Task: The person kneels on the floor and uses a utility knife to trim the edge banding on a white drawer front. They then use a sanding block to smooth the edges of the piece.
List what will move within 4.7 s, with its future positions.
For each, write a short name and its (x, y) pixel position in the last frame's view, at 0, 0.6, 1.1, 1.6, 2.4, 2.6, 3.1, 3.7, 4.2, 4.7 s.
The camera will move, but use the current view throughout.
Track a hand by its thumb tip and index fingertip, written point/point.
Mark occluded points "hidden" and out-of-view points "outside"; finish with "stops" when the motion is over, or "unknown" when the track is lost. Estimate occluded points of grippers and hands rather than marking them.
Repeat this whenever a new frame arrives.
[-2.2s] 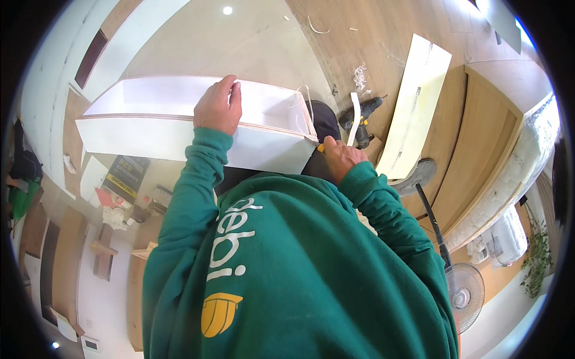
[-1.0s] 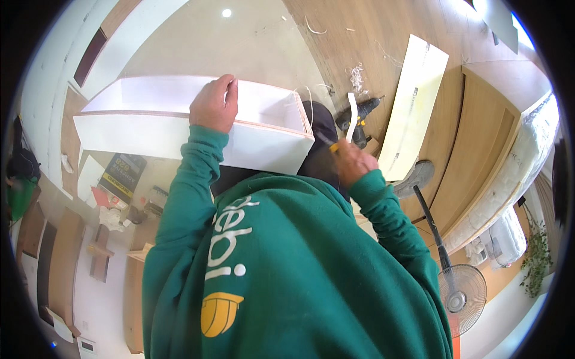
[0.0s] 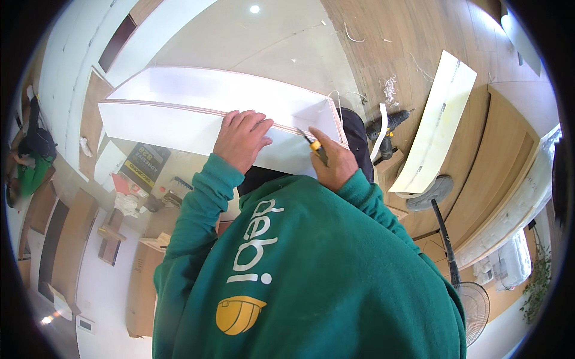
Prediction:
white wooden drawer box: (220, 115) (215, 113) (208, 112) stops
yellow and black utility knife: (316, 147) (286, 144) (292, 139) (284, 140) (287, 141) (286, 138) (286, 144) (283, 136) (295, 141) (295, 140)
left hand: (267, 141)/(269, 123) (217, 111)/(210, 103) (209, 105)/(206, 97) stops
right hand: (314, 158)/(313, 133) (284, 158)/(281, 129) (294, 150)/(303, 144) (295, 147)/(299, 143) (299, 150)/(304, 148) (297, 150)/(301, 147) (298, 151)/(302, 148) (295, 143)/(299, 141) (305, 149)/(309, 147) (306, 147)/(310, 146)

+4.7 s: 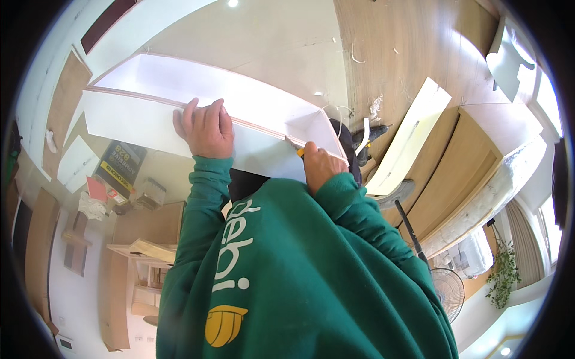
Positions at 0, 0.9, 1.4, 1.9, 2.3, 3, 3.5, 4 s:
white wooden drawer box: (216, 114) (219, 117) (217, 112) (218, 111) (220, 115) (221, 115) (225, 119) (231, 121)
yellow and black utility knife: (301, 152) (313, 159) (302, 151) (313, 152) (307, 158) (324, 164) (352, 166) (325, 163)
left hand: (222, 110)/(222, 101) (219, 111)/(221, 103) (220, 109)/(220, 100) (220, 109)/(220, 101) (218, 108)/(219, 100) (226, 110)/(224, 102) (302, 158)/(306, 145) (286, 136)/(283, 131)
right hand: (312, 159)/(314, 158) (320, 163)/(323, 162) (314, 160)/(317, 158) (322, 162)/(324, 161) (317, 163)/(320, 161) (329, 169)/(335, 168) (349, 173)/(356, 165) (326, 172)/(333, 169)

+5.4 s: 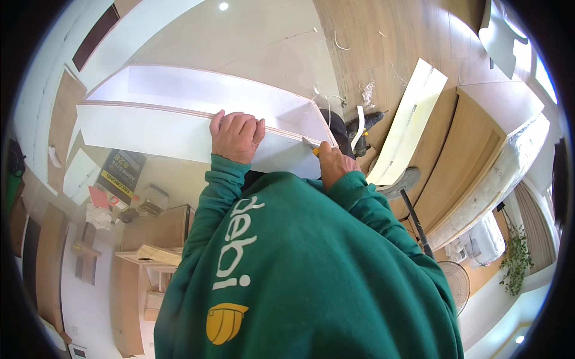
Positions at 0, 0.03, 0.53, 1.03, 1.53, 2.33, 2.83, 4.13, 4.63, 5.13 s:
white wooden drawer box: (208, 117) (208, 117) (208, 113) (208, 110) (207, 110) (211, 113) (211, 113) (216, 115) (212, 127) (210, 133)
yellow and black utility knife: (316, 151) (316, 150) (320, 151) (324, 149) (323, 146) (331, 154) (331, 151) (368, 151) (358, 120) (320, 128)
left hand: (261, 122)/(254, 126) (260, 121)/(253, 125) (260, 119)/(253, 123) (261, 117)/(254, 120) (257, 118)/(252, 120) (257, 116)/(252, 118) (255, 116)/(250, 118) (260, 122)/(252, 117) (295, 138)/(296, 128) (233, 127)/(218, 123)
right hand: (325, 158)/(327, 155) (324, 157)/(326, 154) (328, 157)/(330, 154) (333, 156)/(335, 153) (334, 157)/(335, 154) (341, 161)/(341, 157) (343, 161)/(345, 158) (362, 157)/(368, 154) (349, 124)/(352, 118) (318, 129)/(323, 127)

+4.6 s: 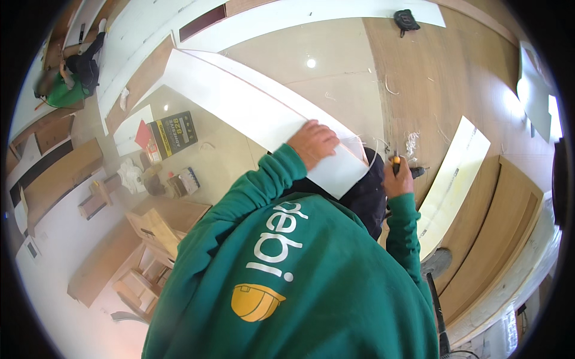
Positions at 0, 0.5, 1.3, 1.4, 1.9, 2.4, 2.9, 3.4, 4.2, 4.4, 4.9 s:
white wooden drawer box: (262, 112) (259, 130) (244, 140) (238, 147) (230, 155) (225, 159) (234, 152) (230, 147) (235, 126) (233, 129) (236, 134)
yellow and black utility knife: (396, 162) (357, 155) (382, 212) (383, 214) (379, 210) (335, 220) (311, 241) (318, 227) (318, 214) (319, 220) (319, 226)
left hand: (331, 153)/(333, 144) (280, 130)/(270, 128) (287, 172)/(264, 160) (293, 183)/(277, 167) (291, 194)/(272, 179) (279, 197)/(252, 186) (275, 200)/(251, 187) (257, 192)/(241, 182) (243, 149)/(230, 149) stops
right hand: (387, 165)/(391, 161) (355, 154)/(361, 157) (387, 204)/(385, 201) (389, 208)/(384, 203) (385, 205)/(376, 195) (337, 227)/(336, 209) (316, 252)/(311, 238) (321, 234)/(318, 230) (322, 230)/(320, 213) (322, 234)/(320, 215) (321, 241)/(321, 217)

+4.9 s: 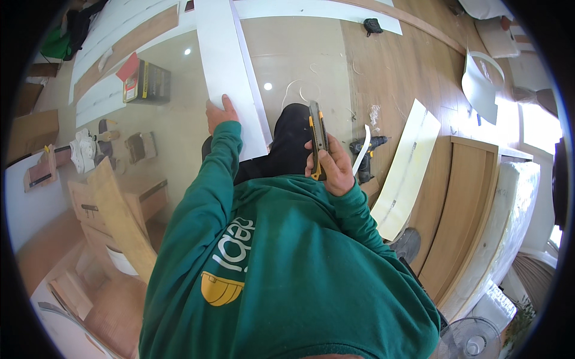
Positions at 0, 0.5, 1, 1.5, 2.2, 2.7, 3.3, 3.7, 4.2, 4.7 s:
white wooden drawer box: (230, 72) (231, 73) (231, 73) (223, 62) (216, 42) (219, 49) (215, 43) (216, 49) (223, 68) (218, 47)
yellow and black utility knife: (318, 137) (320, 131) (320, 140) (268, 38) outside (270, 25) outside (260, 34) (295, 134) (294, 136)
left hand: (225, 95)/(209, 101) (263, 119)/(287, 111) (310, 132)/(315, 118) (231, 91)/(208, 88) (238, 95)/(212, 91) (234, 88)/(211, 87) (238, 92)/(213, 88) (235, 91)/(212, 88) (229, 83)/(206, 85) (236, 92)/(213, 94)
right hand: (324, 149)/(317, 132) (325, 155)/(322, 130) (315, 136)/(306, 127) (262, 30)/(259, 33) outside (241, 23)/(240, 24) outside outside (271, 139)/(264, 135) outside

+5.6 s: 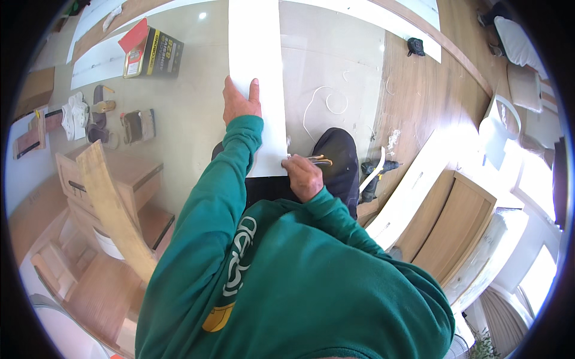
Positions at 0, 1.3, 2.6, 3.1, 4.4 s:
white wooden drawer box: (257, 70) (262, 68) (256, 66) (253, 69) (299, 79)
yellow and black utility knife: (314, 161) (303, 163) (366, 177) (275, 152) (335, 189)
left hand: (255, 81)/(228, 77) (254, 81)/(232, 68) (243, 16)/outside (233, 102)/(226, 106) (297, 149)/(293, 141)
right hand: (291, 161)/(285, 157) (298, 181)/(293, 176) (367, 164)/(364, 163) (276, 167)/(284, 157) (356, 198)/(372, 202)

